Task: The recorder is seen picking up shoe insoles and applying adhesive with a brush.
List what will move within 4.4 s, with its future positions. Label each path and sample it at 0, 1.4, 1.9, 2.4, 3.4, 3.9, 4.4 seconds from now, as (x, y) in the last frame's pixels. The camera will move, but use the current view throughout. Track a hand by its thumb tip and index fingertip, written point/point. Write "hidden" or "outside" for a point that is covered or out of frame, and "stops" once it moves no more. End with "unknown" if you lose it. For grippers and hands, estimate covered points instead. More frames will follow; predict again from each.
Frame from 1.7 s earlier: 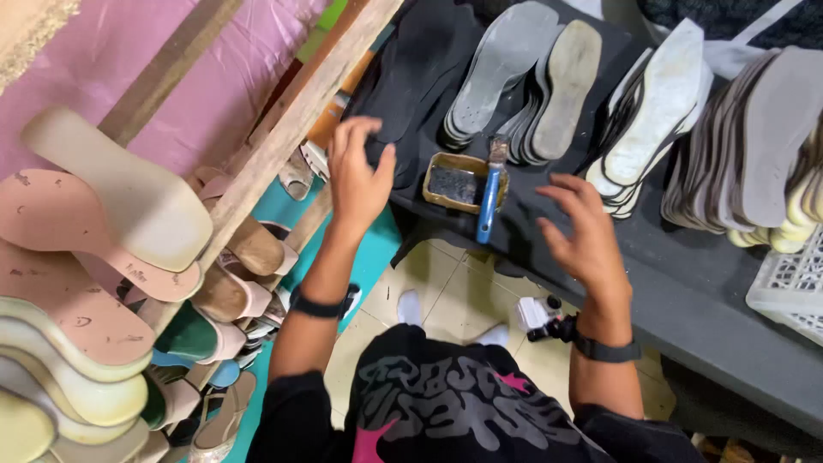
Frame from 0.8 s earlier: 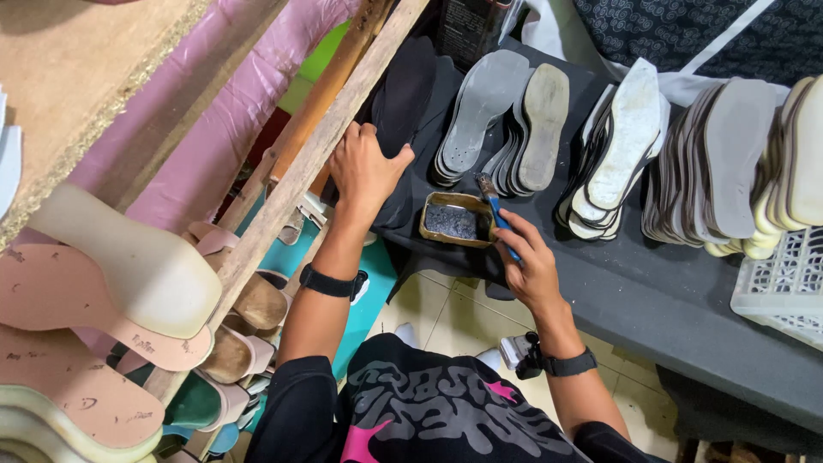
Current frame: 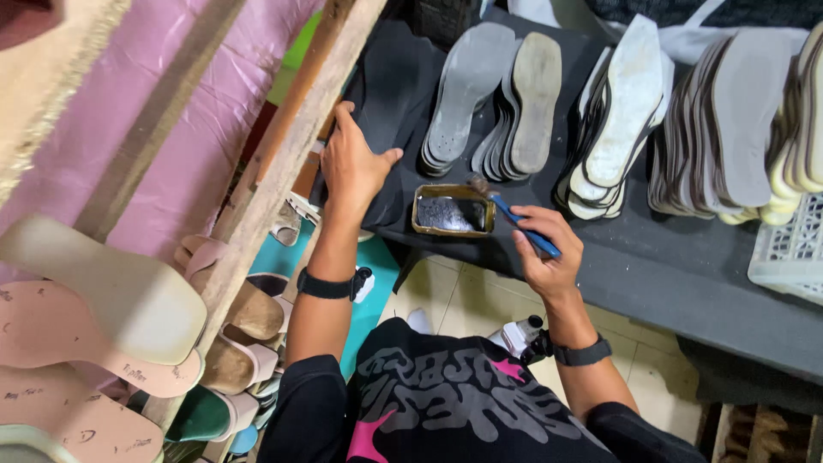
blue-handled glue brush: (517, 220) (516, 217) (499, 222) (548, 212) (668, 361) (801, 382) (818, 442)
black insole: (388, 100) (405, 79) (378, 146) (412, 185) (595, 280) (670, 333) (716, 353)
left hand: (397, 150)/(350, 108) (414, 123)/(392, 120) (399, 200)/(374, 117) (366, 168)/(442, 162) (542, 245)/(613, 259) (601, 287)/(680, 314) (641, 313)/(727, 324)
right hand: (515, 229)/(522, 223) (516, 223)/(528, 216) (495, 229)/(501, 221) (544, 222)/(556, 213) (651, 373)/(669, 370) (776, 392)/(803, 392) (793, 448)/(822, 455)

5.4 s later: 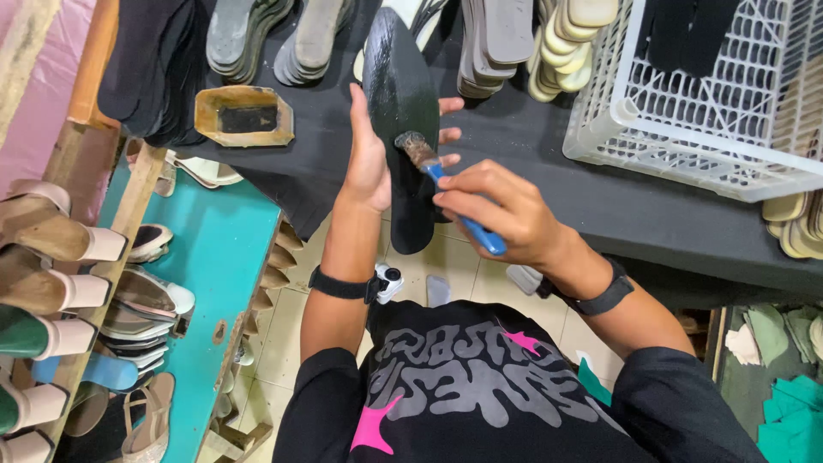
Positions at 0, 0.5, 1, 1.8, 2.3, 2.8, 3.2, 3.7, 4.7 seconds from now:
blue-handled glue brush: (447, 190) (440, 258) (422, 252) (521, 103) (472, 152) (499, 111) (457, 230) (515, 119) (478, 173)
black insole: (404, 126) (377, 89) (387, 77) (421, 124) (407, 124) (429, 132) (403, 124) (440, 154) (440, 148)
left hand: (348, 86)/(444, 92) (308, 44)/(400, 38) (314, 29)/(412, 25) (369, 86)/(458, 84) (356, 83)/(442, 83) (380, 89)/(460, 98) (353, 82)/(433, 79) (405, 112)/(469, 121) (406, 95)/(475, 100)
right hand: (451, 214)/(442, 202) (443, 274)/(430, 262) (429, 273)/(414, 257) (504, 121)/(510, 111) (471, 178)/(460, 159) (485, 123)/(490, 111) (460, 248)/(451, 234) (507, 131)/(513, 116) (478, 195)/(471, 179)

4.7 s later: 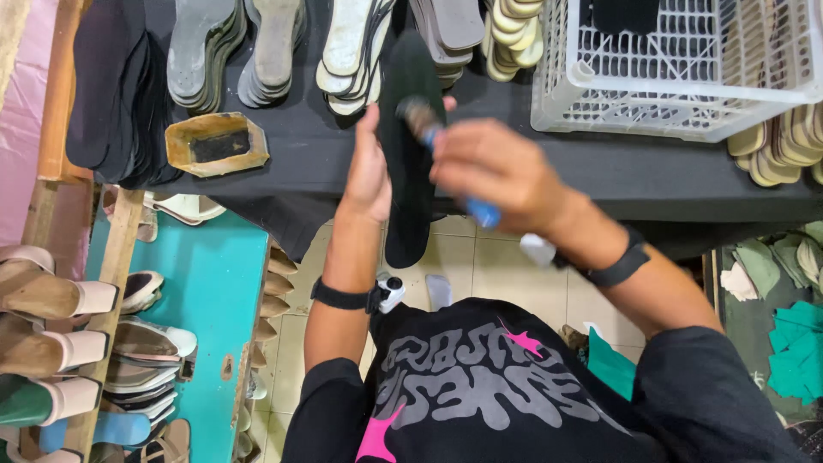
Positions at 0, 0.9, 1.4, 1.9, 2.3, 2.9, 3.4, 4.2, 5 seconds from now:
blue-handled glue brush: (447, 163) (449, 265) (494, 204) (508, 180) (437, 207) (350, 132) (250, 116) (214, 152) (214, 152)
black insole: (410, 148) (375, 98) (402, 109) (407, 108) (373, 78) (321, 62) (158, 127) (158, 161) (492, 136)
left hand: (368, 103)/(436, 97) (311, 47)/(383, 22) (340, 49)/(415, 25) (344, 47)/(425, 30) (305, 21)/outside (253, 11)/(326, 0) (61, 108)/(131, 68) (66, 138)/(121, 102) (470, 66)/(532, 78)
right hand: (452, 185)/(442, 170) (453, 287)/(440, 271) (489, 220)/(490, 209) (494, 187)/(496, 180) (428, 220)/(424, 211) (350, 151)/(334, 132) (251, 126)/(237, 110) (238, 198)/(196, 148) (541, 166)/(544, 139)

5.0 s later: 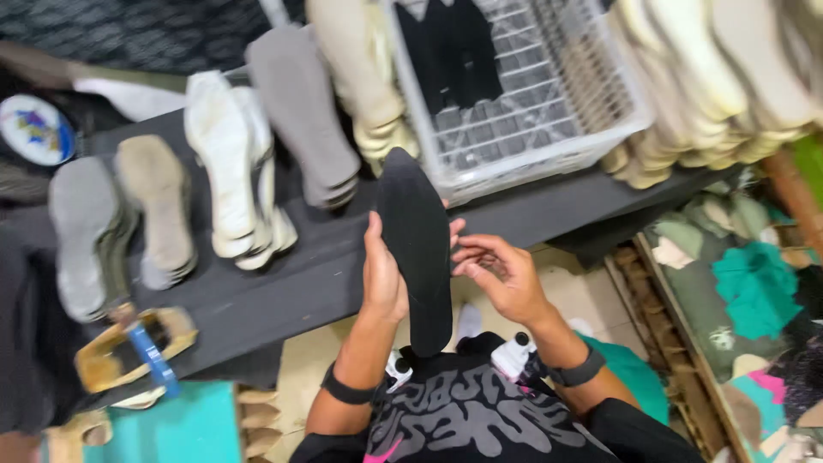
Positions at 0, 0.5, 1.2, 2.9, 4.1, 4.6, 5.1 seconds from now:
black insole: (417, 247) (645, 53) outside (604, 25) hidden hidden hidden
black insole: (32, 314) (32, 314) (32, 314) (32, 314) (32, 314) (45, 328) (27, 323)
left hand: (369, 211)/(430, 193) outside outside outside (90, 433)/(90, 424) (64, 376)/(13, 388) (51, 372)/(20, 388)
right hand: (469, 266)/(462, 241) (732, 71)/(752, 4) outside outside (179, 362)/(171, 354) (128, 359)/(115, 353) (149, 345)/(141, 337)

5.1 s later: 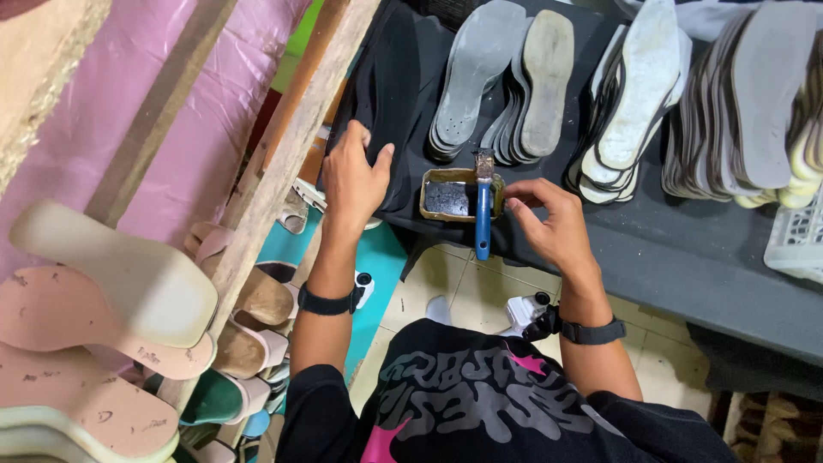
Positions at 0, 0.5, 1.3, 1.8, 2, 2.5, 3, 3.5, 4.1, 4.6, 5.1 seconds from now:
blue-handled glue brush: (484, 206) (484, 206) (484, 206) (490, 212) (492, 212) (501, 224) (477, 229) (482, 226) (501, 236) (567, 224) (616, 287)
black insole: (390, 87) (498, 169) (413, 191) (419, 220) (421, 219) (393, 221) (392, 242) (395, 230) (405, 230) (460, 235) (542, 246)
left hand: (389, 148)/(362, 141) (475, 251)/(461, 252) (425, 222)/(437, 200) (427, 237)/(437, 215) (431, 236)/(439, 214) (387, 240)/(420, 222) (392, 253)/(417, 234) (376, 239)/(422, 227) (367, 225)/(430, 216) (432, 226)/(478, 218) (523, 224)/(561, 222)
right hand: (513, 201)/(510, 188) (512, 240)/(512, 215) (519, 266)/(489, 238) (499, 234)/(476, 223) (508, 230)/(482, 217) (497, 227)/(500, 227) (479, 237)/(475, 227) (481, 233)/(477, 225) (506, 233)/(510, 229) (575, 221)/(587, 211) (590, 283)/(604, 283)

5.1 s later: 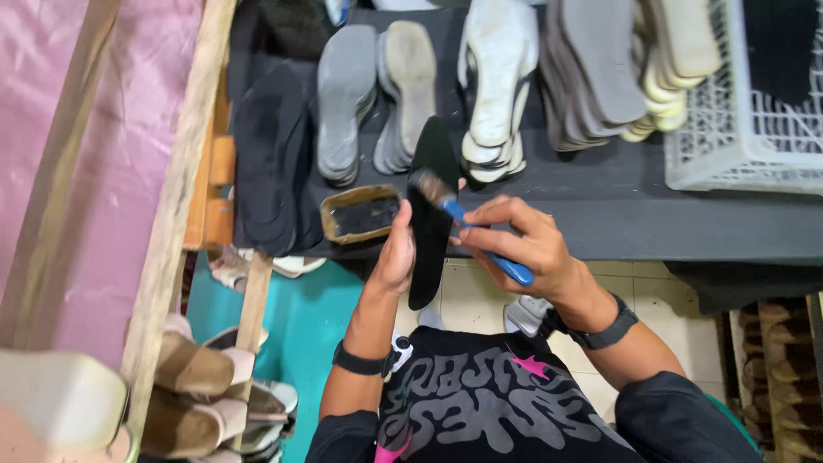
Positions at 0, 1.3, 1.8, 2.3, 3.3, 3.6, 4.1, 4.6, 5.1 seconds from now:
blue-handled glue brush: (472, 228) outside (784, 344) outside outside (796, 378) outside outside outside
black insole: (432, 212) (659, 228) (637, 232) (665, 242) (632, 247) (609, 237) (605, 234) (616, 233) (634, 239)
left hand: (407, 197)/(450, 182) (623, 205)/(672, 192) (606, 222)/(648, 192) (635, 235)/(684, 208) (589, 235)/(659, 202) (562, 233)/(627, 193) (560, 244)/(616, 190) (572, 240)/(626, 189) (591, 243)/(649, 202)
right hand: (465, 232)/(467, 228) (784, 297)/(806, 294) (744, 352)/(748, 345) (787, 299)/(813, 303) (777, 343)/(797, 343) (752, 380)/(757, 374) (779, 376)/(797, 379) (769, 350)/(790, 354) (771, 368)/(781, 365)

